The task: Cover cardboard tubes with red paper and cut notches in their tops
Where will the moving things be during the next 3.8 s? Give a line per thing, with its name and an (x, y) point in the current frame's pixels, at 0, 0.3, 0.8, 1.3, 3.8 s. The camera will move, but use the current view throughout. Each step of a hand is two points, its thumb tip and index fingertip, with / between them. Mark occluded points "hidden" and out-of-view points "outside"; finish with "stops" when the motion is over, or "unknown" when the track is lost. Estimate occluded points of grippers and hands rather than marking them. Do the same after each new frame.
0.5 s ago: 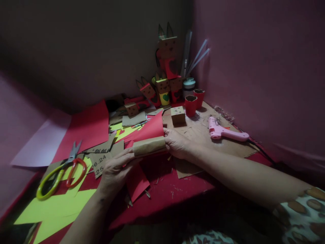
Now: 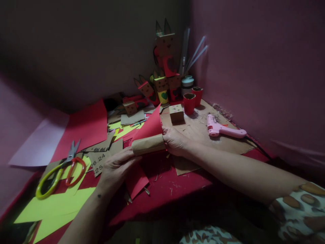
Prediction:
brown cardboard tube: (148, 144) (148, 145) (150, 140) (151, 140) (157, 130)
red paper sheet: (149, 130) (147, 130) (146, 126) (145, 123) (146, 116)
left hand: (142, 158)/(144, 153) (143, 159)/(145, 152) (136, 152)/(138, 152) (134, 151)/(136, 148) unknown
right hand: (151, 141)/(147, 132) (150, 142)/(147, 133) (150, 137)/(147, 128) (151, 128)/(145, 127) (156, 125)/(153, 117)

